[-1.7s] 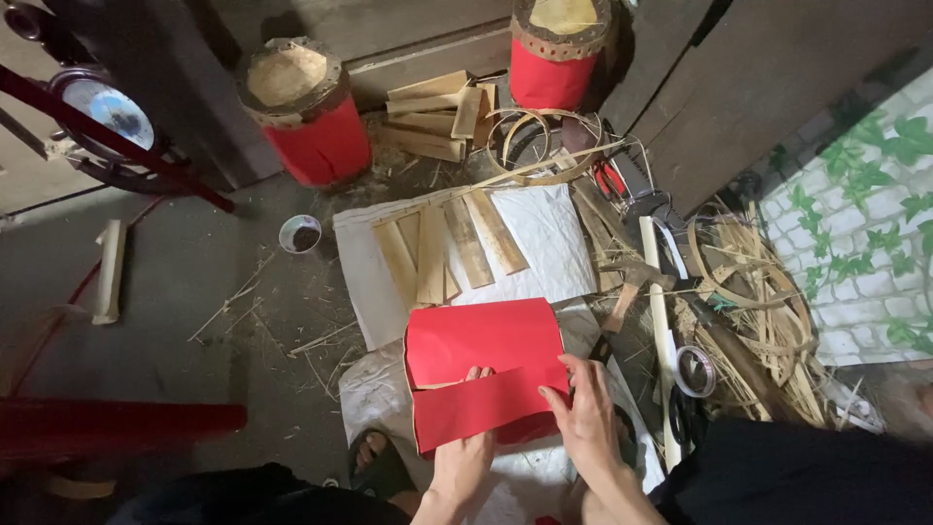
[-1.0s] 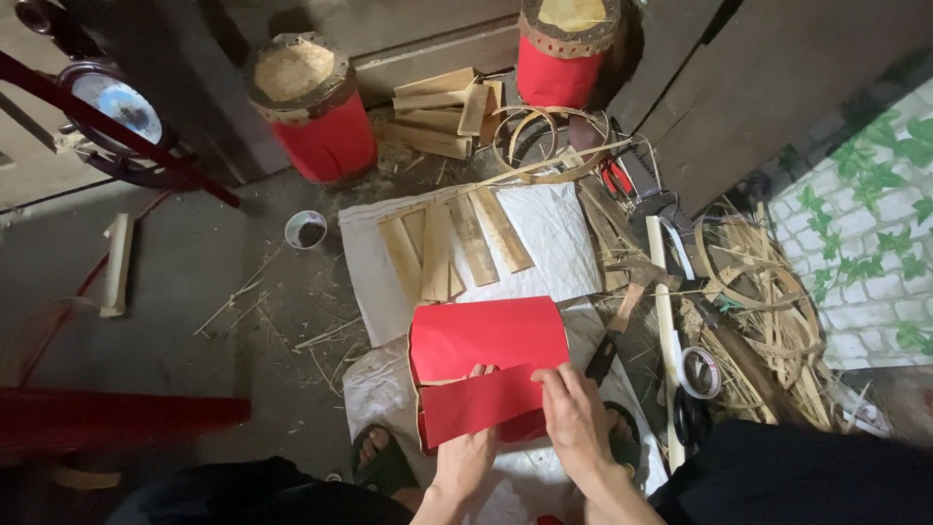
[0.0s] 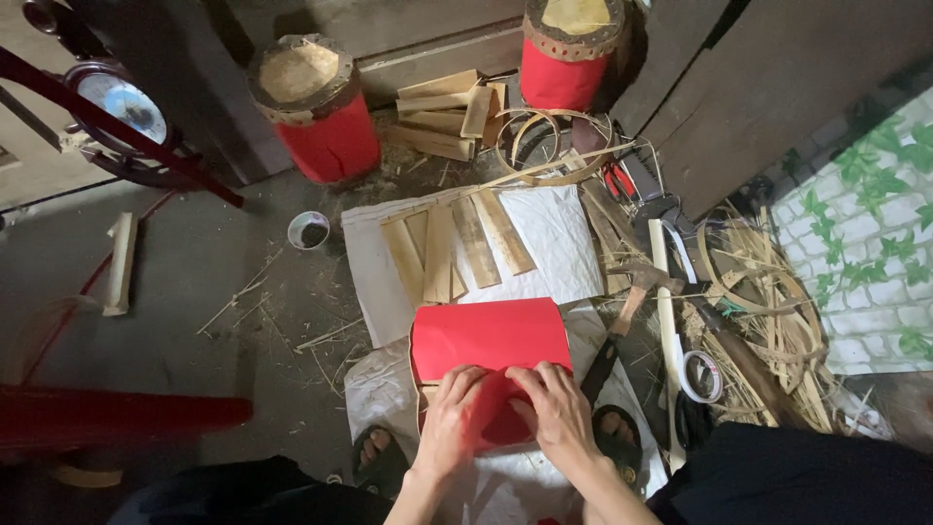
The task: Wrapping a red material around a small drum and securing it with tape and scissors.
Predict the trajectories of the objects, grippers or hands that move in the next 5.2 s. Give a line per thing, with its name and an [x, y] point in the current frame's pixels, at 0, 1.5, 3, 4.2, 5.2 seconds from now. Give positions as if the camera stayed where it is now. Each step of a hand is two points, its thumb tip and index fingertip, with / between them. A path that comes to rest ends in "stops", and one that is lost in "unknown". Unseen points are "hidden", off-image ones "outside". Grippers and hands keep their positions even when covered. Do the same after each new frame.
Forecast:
left hand: [491, 411]/[497, 373] [425, 396]/[415, 410] [442, 392]/[415, 376] [424, 403]/[421, 385] [467, 403]/[440, 375]

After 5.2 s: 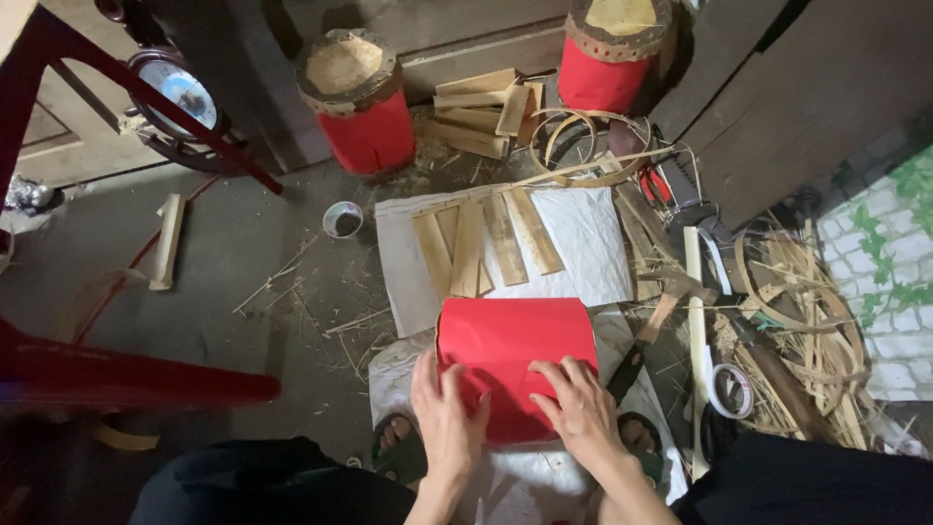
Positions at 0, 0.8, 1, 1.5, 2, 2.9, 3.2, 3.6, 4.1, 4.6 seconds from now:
red paper strip: [513, 384] [518, 374] [517, 371] [516, 370] [524, 371] [517, 360] stops
left hand: [490, 400]/[465, 369] [522, 376]/[498, 324] [527, 378]/[500, 325] [532, 382]/[500, 323] [534, 375]/[498, 318] [524, 351]/[508, 300] [525, 351]/[518, 294] [524, 353]/[528, 298] [524, 346]/[545, 302] [518, 341]/[544, 303]
right hand: [537, 395]/[535, 368] [540, 401]/[535, 370] [537, 402]/[535, 371] [553, 395]/[552, 369] [582, 384]/[602, 354] [579, 350]/[590, 335] [577, 349]/[589, 335] [582, 350]/[589, 333] [574, 348]/[588, 332] [554, 398]/[590, 342]

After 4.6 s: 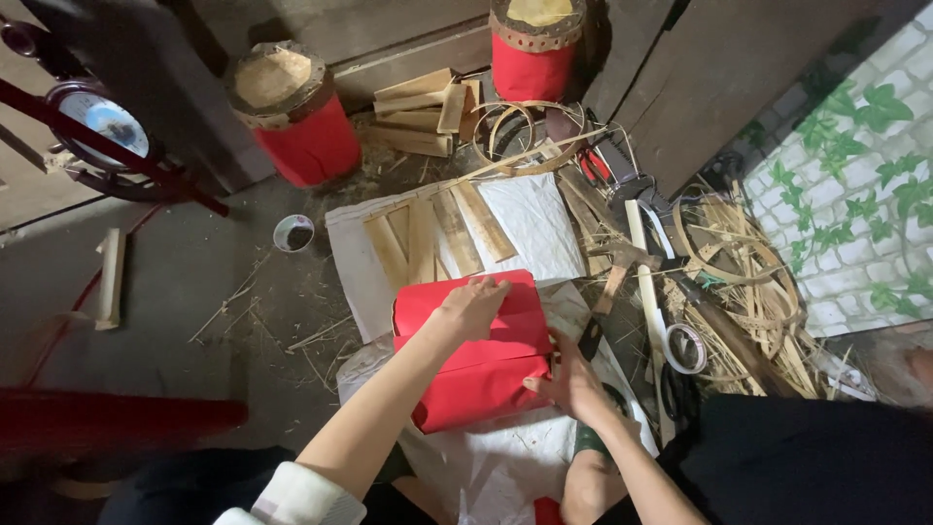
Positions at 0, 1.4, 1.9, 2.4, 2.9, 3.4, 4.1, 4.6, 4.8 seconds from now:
red paper strip: [480, 347] [481, 344] [478, 345] [512, 326] [654, 332] [639, 334] stops
left hand: [479, 330]/[500, 291] [481, 335]/[498, 296] [480, 340]/[492, 297] [470, 383]/[489, 301] [469, 385]/[480, 306] [469, 371]/[480, 303] stops
right hand: [514, 380]/[545, 322] [533, 349]/[554, 311] [530, 335]/[537, 321] [548, 311]/[556, 301] [701, 363]/[721, 369] [550, 349]/[549, 330] [532, 360]/[530, 357] [537, 362]/[532, 361] [529, 393]/[515, 357]

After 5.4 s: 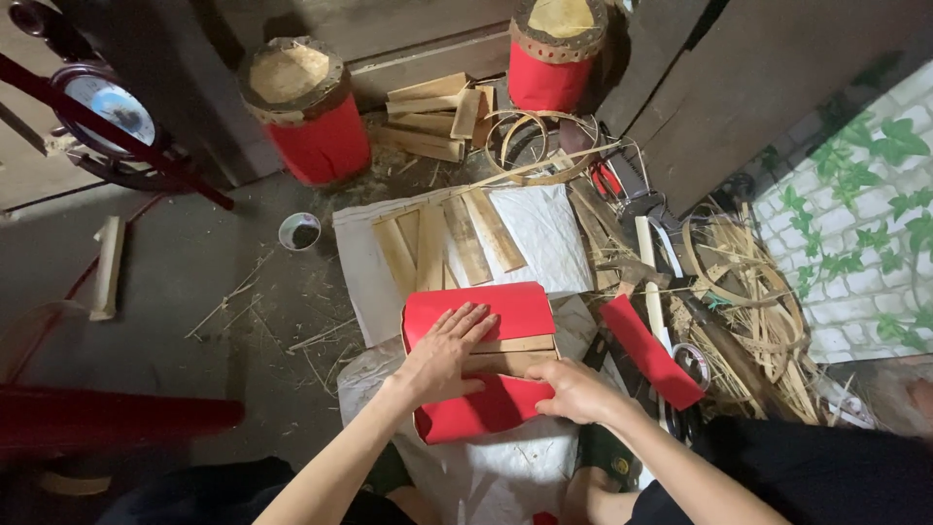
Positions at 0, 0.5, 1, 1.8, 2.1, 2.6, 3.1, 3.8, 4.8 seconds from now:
left hand: [480, 393]/[493, 319] [480, 391]/[494, 318] [480, 392]/[494, 314] [481, 390]/[492, 368] stops
right hand: [540, 413]/[529, 390] [538, 406]/[527, 376] [544, 402]/[535, 382] [538, 394]/[535, 374] [543, 397]/[536, 367] [554, 396]/[533, 360] [546, 394]/[538, 354] [557, 392]/[543, 355] [557, 388]/[564, 387]

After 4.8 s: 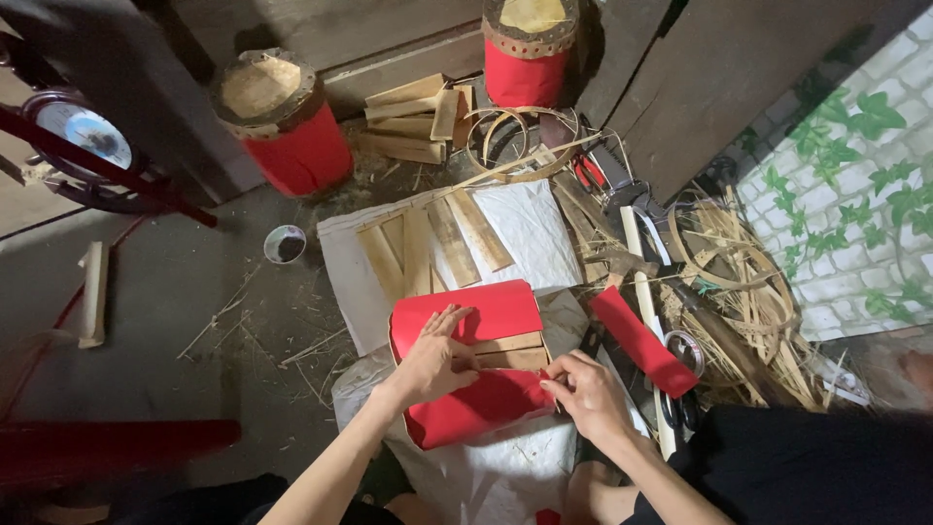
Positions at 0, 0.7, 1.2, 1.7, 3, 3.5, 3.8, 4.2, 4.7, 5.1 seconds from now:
left hand: [469, 379]/[476, 372] [471, 379]/[472, 376] [486, 374]/[478, 369] [484, 380]/[479, 370] [487, 384]/[472, 358] [496, 378]/[482, 356] [492, 373]/[484, 357] stops
right hand: [547, 386]/[553, 384] [547, 366]/[550, 362] [543, 358]/[538, 341] [540, 356]/[541, 354] [537, 352]/[541, 350] [538, 352]/[542, 352] [539, 351]/[542, 350] [539, 358]/[544, 354] [542, 387]/[555, 343] [546, 382]/[556, 343]

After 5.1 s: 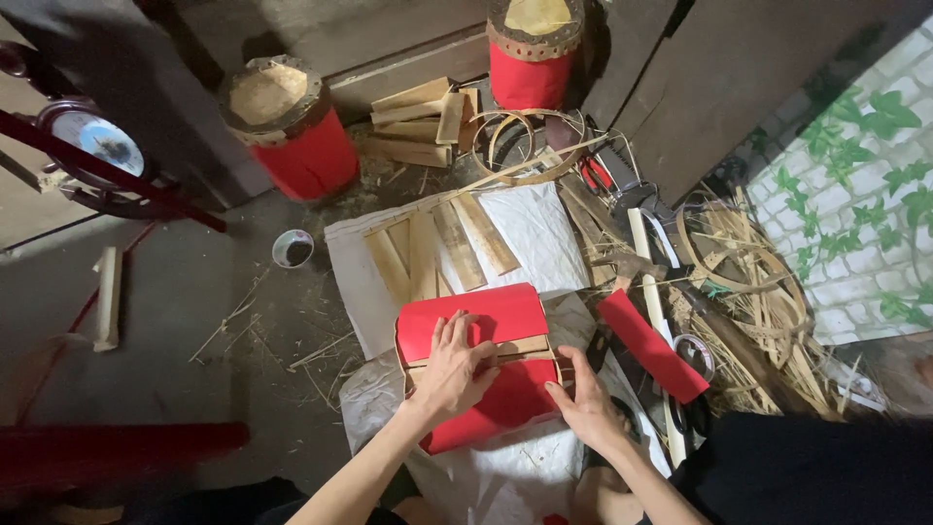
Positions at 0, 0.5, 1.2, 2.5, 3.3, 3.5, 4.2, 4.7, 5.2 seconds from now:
left hand: [491, 374]/[487, 364] [489, 372]/[498, 353] [488, 373]/[489, 360] [490, 365]/[484, 308] [493, 372]/[491, 311] [494, 370]/[492, 309] [470, 374]/[466, 323] [413, 398]/[410, 376] [408, 393]/[405, 375]
right hand: [550, 387]/[560, 349] [549, 392]/[558, 350] [545, 391]/[557, 348] [551, 369]/[559, 358] [516, 395]/[540, 312] [515, 393]/[532, 311] [492, 383]/[515, 312] [491, 382]/[513, 322] [492, 380]/[514, 325]

